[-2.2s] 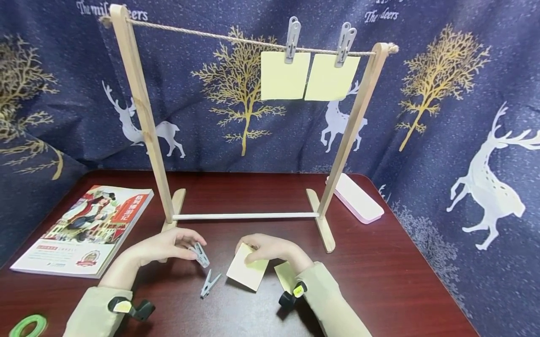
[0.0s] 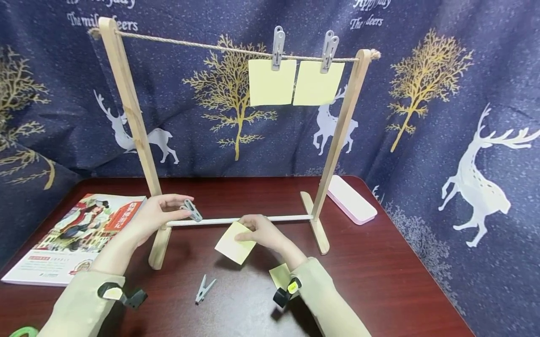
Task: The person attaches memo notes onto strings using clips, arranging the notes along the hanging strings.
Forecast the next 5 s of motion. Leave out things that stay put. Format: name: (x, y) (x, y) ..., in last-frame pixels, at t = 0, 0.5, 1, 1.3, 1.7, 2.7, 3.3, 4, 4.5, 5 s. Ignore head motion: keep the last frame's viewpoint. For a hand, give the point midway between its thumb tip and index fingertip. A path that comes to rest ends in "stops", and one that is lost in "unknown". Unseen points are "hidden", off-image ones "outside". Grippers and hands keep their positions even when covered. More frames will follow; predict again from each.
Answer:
gray plastic clothespin: (192, 212) (195, 192) (198, 167) (200, 145) (206, 115) (222, 37) (223, 28) (224, 41) (226, 47) (226, 49)
yellow square memo note: (235, 243) (234, 225) (230, 199) (226, 185) (224, 162) (225, 100) (226, 92) (227, 90) (226, 87) (226, 84)
left hand: (190, 207) (193, 186) (195, 161) (198, 136) (204, 106) (221, 27) (224, 5) (225, 16) (228, 24) (229, 28)
right hand: (233, 237) (232, 219) (229, 193) (226, 175) (227, 153) (234, 92) (235, 84) (236, 82) (235, 78) (234, 76)

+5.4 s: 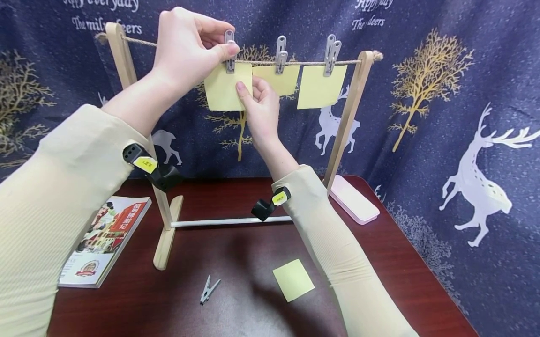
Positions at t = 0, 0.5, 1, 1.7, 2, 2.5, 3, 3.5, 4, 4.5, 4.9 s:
left hand: (234, 34) (232, 31) (227, 33) (209, 77) (209, 114) (204, 174) (202, 204) (216, 232) (212, 269) (208, 276) (210, 277)
right hand: (237, 79) (237, 88) (237, 106) (250, 155) (260, 173) (271, 201) (274, 225) (273, 242) (274, 258) (272, 266) (272, 265)

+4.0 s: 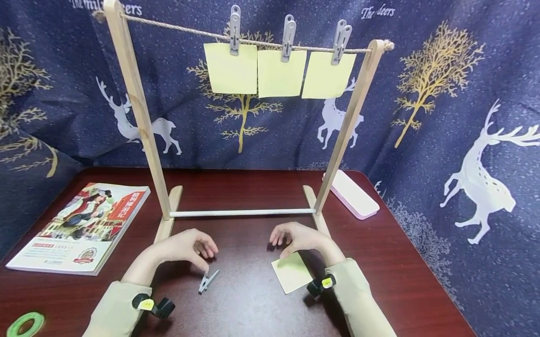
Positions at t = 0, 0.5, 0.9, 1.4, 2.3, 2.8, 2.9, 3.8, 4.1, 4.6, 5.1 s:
gray plastic clothespin: (207, 280) (207, 280) (208, 279) (209, 270) (210, 268) (212, 263) (213, 262) (212, 254) (214, 250) (215, 246) (212, 236)
yellow square memo note: (292, 272) (292, 272) (291, 272) (289, 268) (288, 266) (289, 264) (289, 264) (286, 257) (284, 256) (281, 251) (275, 249)
left hand: (210, 262) (206, 269) (209, 270) (212, 263) (212, 270) (215, 266) (215, 265) (215, 255) (217, 251) (218, 247) (215, 231)
right hand: (274, 252) (271, 261) (271, 259) (272, 252) (275, 264) (276, 260) (277, 261) (277, 251) (278, 251) (275, 246) (271, 243)

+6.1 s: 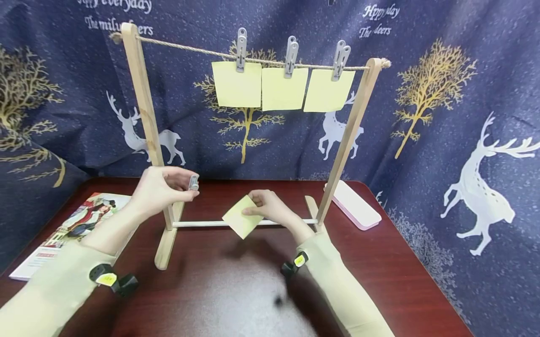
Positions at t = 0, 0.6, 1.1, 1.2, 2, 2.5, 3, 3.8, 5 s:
gray plastic clothespin: (193, 185) (186, 146) (187, 96) (188, 85) (180, 31) (177, 28) (179, 38) stops
yellow square memo note: (243, 217) (218, 176) (202, 144) (199, 139) (181, 105) (181, 91) (183, 88) stops
left hand: (195, 185) (190, 144) (187, 94) (187, 83) (180, 12) outside (181, 14) (179, 16) (180, 24)
right hand: (242, 211) (218, 168) (205, 134) (202, 129) (190, 95) (190, 81) stops

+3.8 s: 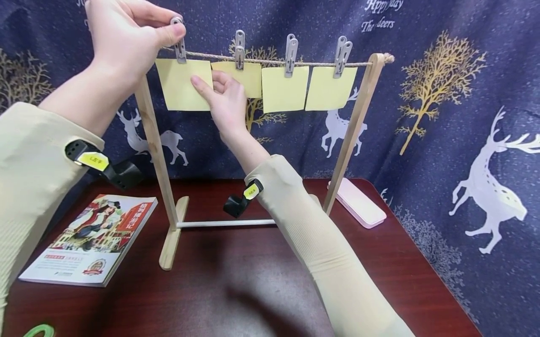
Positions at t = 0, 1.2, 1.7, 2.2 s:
left hand: (179, 15) (180, 23) (175, 17) (164, 12)
right hand: (193, 75) (191, 76) (199, 85) (207, 98)

